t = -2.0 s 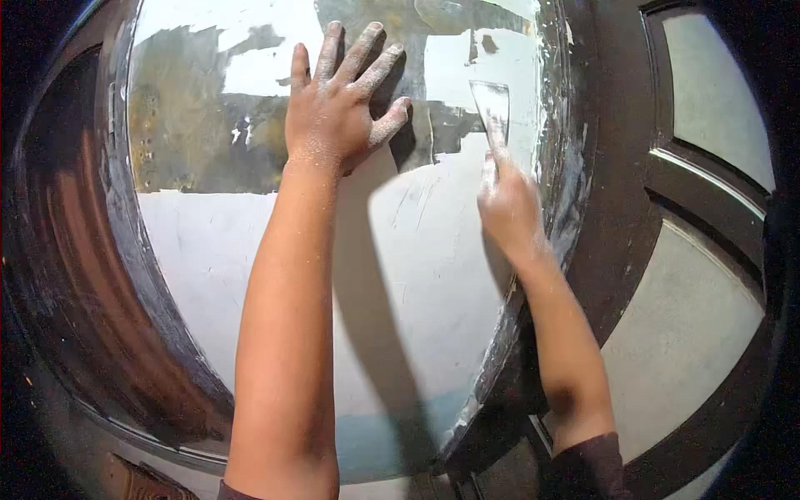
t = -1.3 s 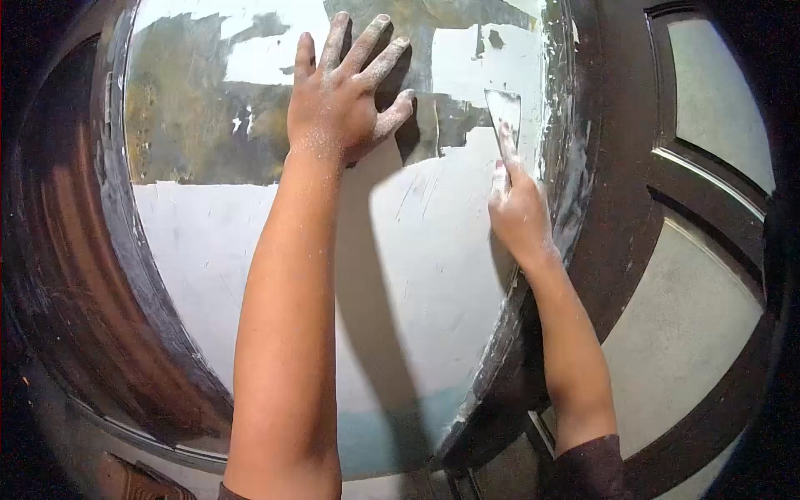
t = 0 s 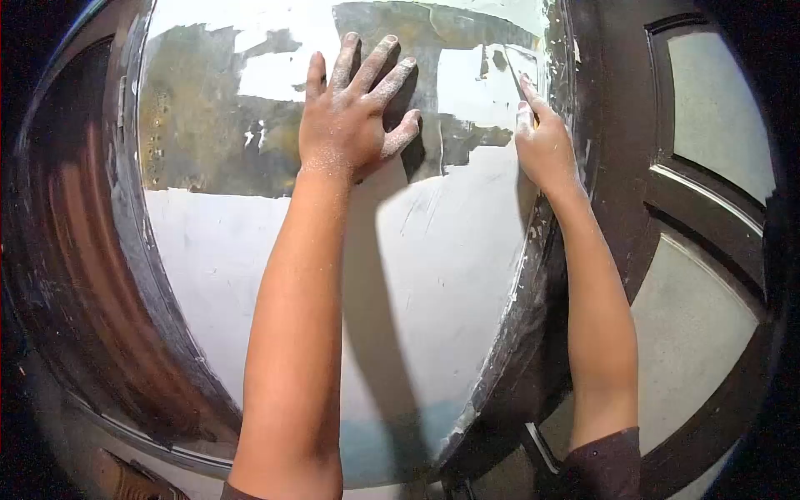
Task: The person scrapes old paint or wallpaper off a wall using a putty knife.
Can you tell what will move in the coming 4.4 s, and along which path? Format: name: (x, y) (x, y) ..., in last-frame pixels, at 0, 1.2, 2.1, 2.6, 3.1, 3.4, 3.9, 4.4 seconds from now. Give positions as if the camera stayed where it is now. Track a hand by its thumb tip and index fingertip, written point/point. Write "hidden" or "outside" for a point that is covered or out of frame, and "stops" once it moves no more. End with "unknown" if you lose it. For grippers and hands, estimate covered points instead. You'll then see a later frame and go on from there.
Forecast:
metal putty knife: (526, 87) (511, 128) (484, 158) (472, 128) (470, 135) (475, 110) (466, 142) (466, 110)
left hand: (411, 109)/(411, 58) (406, 109)/(406, 65) (404, 125)/(402, 68) stops
right hand: (523, 105)/(521, 80) (499, 149)/(501, 139) (472, 183)/(480, 145) (461, 160)/(468, 125) (459, 163)/(466, 129) (468, 137)/(474, 107) (458, 165)/(464, 125) (460, 139)/(464, 102)

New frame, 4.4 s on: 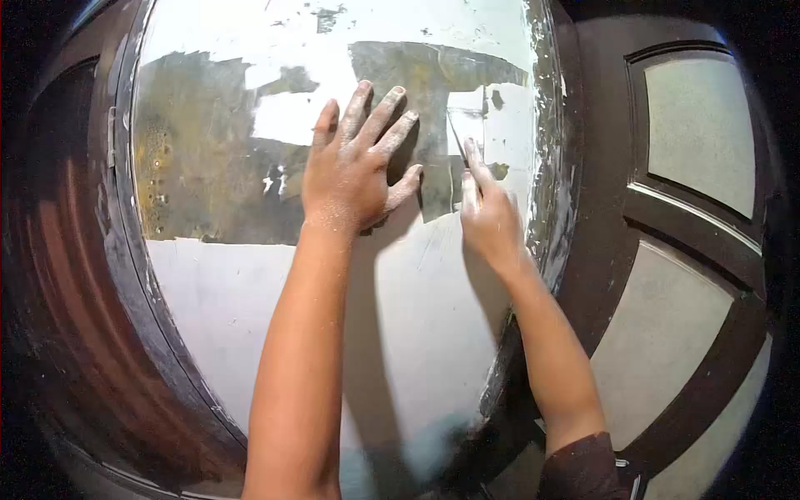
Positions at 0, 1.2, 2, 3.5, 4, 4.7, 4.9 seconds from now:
metal putty knife: (471, 150) (501, 132) (501, 124) (504, 125) (500, 128) stops
left hand: (415, 165)/(412, 115) (431, 162)/(421, 107) unknown
right hand: (467, 178)/(468, 142) (499, 159)/(494, 148) (500, 152)/(496, 142) (506, 148)/(501, 126) (506, 152)/(500, 123) (504, 153)/(497, 130) (504, 156)/(496, 132)

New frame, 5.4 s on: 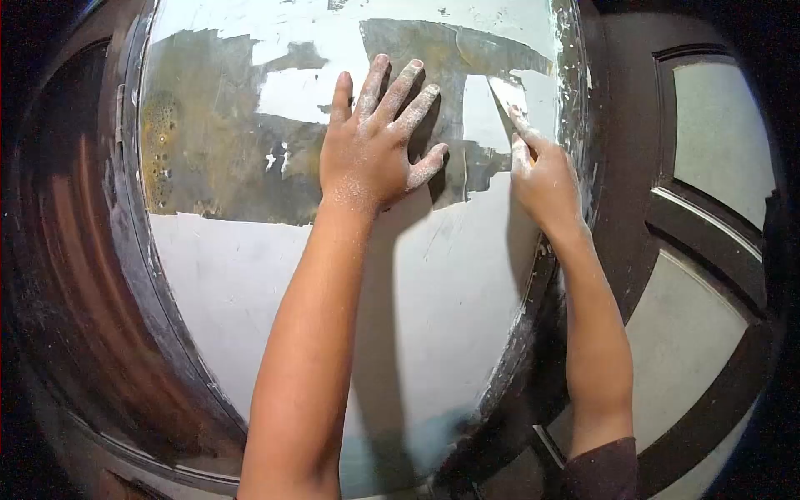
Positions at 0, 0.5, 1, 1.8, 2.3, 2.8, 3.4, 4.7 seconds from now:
metal putty knife: (515, 116) (511, 118) (508, 118) (505, 119) (500, 116) (514, 121) (519, 120) (514, 99)
right hand: (520, 143)/(513, 116) (516, 147)/(510, 131) (514, 146)/(506, 125) (512, 149)/(501, 121) (507, 143)/(499, 123) (518, 144)/(509, 122) (523, 140)/(510, 128) (520, 122)/(506, 99)

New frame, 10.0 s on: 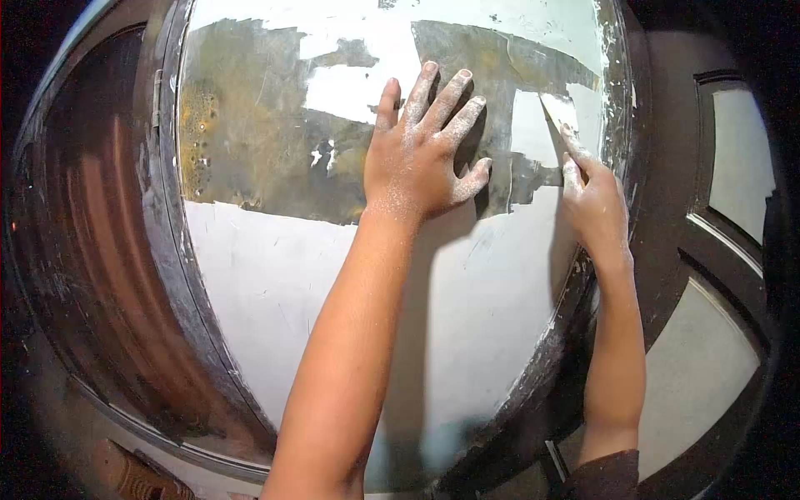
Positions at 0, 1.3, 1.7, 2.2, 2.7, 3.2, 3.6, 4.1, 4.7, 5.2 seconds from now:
metal putty knife: (566, 134) (562, 138) (559, 134) (559, 134) (556, 135) (554, 135) (550, 132) stops
right hand: (573, 166)/(567, 141) (567, 171)/(560, 145) (567, 166)/(563, 151) (565, 170)/(559, 149) (562, 170)/(555, 149) (561, 168)/(555, 153) (556, 169)/(551, 142) (555, 165)/(547, 139) (551, 169)/(544, 147) (548, 168)/(541, 152)

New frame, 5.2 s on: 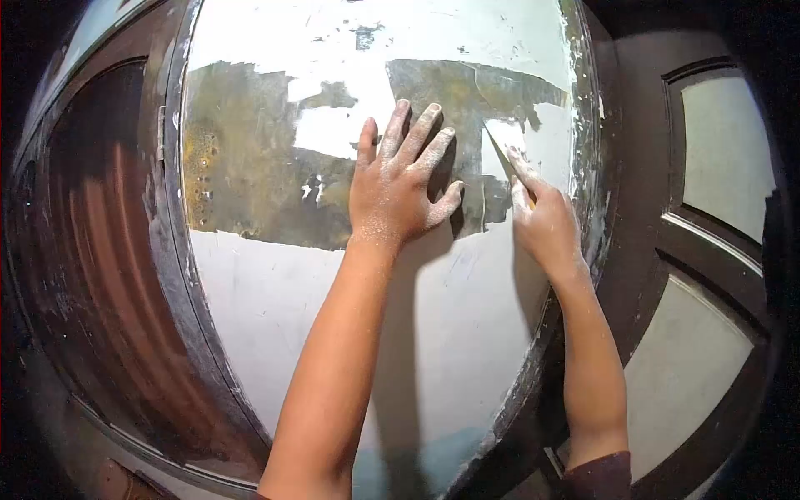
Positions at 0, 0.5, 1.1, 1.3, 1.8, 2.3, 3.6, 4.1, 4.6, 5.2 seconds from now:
metal putty knife: (514, 156) (520, 160) (532, 150) (534, 154) (533, 143) (533, 159) (538, 144) (538, 150) (539, 141) (544, 195)
right hand: (518, 187)/(512, 172) (524, 185)/(517, 155) (534, 175)/(531, 151) (540, 177)/(534, 154) (538, 168)/(535, 146) (536, 183)/(532, 158) (538, 169)/(533, 141) (541, 171)/(535, 143) (542, 164)/(537, 138) (544, 218)/(543, 188)

